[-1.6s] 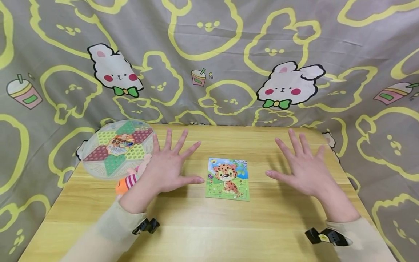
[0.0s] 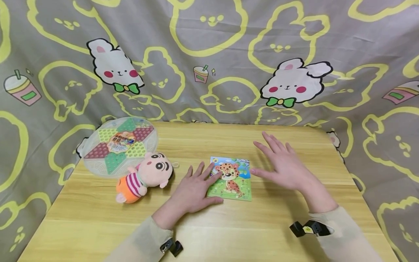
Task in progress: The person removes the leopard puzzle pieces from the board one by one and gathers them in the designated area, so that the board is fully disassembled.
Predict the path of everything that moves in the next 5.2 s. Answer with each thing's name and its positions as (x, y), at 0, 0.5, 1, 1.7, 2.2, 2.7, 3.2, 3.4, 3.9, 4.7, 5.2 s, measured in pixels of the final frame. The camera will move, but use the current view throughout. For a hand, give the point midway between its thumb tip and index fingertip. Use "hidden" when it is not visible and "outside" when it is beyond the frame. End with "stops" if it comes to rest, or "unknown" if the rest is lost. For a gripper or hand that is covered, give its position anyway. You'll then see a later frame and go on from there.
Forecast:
right hand: (253, 156) (241, 158) (234, 159) (225, 164) (222, 163) (217, 164) stops

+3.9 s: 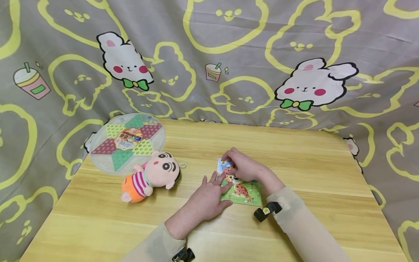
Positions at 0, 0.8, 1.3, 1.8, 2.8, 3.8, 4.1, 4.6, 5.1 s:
puzzle piece with bee and leopard ear: (225, 165) (227, 166) (228, 167) (228, 167) (230, 163) (255, 168) (262, 170) (268, 169) (275, 170)
right hand: (225, 167) (225, 167) (225, 166) (224, 167) (229, 165) (255, 169) (263, 171) (269, 170) (277, 171)

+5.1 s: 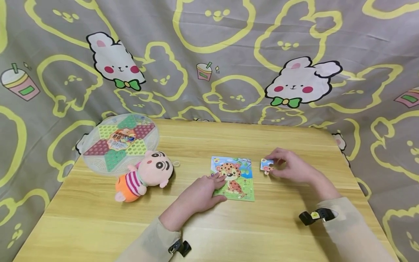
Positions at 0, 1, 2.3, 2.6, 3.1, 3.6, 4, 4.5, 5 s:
left hand: (228, 191) (227, 191) (240, 194) unknown
right hand: (269, 167) (269, 167) (233, 165) (230, 165) stops

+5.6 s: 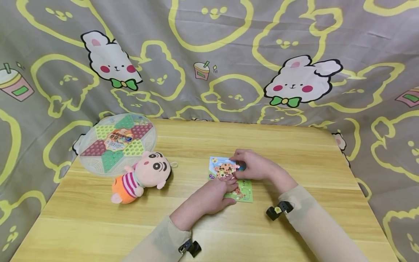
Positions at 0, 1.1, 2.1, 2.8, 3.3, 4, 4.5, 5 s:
puzzle piece with spotted leopard forehead: (229, 165) (262, 162) (285, 166) (284, 167) (283, 167) hidden hidden hidden
right hand: (232, 168) (266, 165) (290, 167) (289, 168) (289, 167) (257, 163) (240, 168) (239, 169)

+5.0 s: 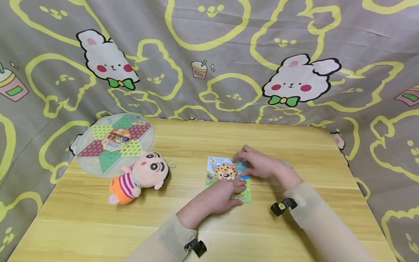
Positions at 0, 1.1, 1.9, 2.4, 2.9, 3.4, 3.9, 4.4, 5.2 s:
blue puzzle piece with leafy branch: (242, 166) (241, 166) (242, 165) (249, 164) (277, 165) (296, 165) (306, 170) (303, 169) (302, 170)
right hand: (237, 169) (238, 168) (241, 167) (250, 165) (278, 167) (297, 167) (308, 171) (304, 171) (299, 166)

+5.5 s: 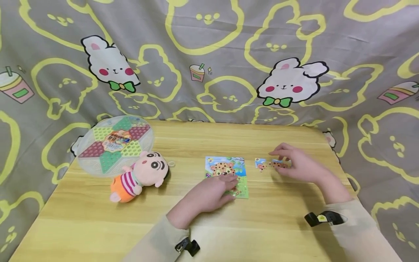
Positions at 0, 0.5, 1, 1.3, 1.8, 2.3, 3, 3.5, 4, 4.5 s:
left hand: (237, 191) (214, 191) stops
right hand: (274, 162) (243, 168) (219, 176) stops

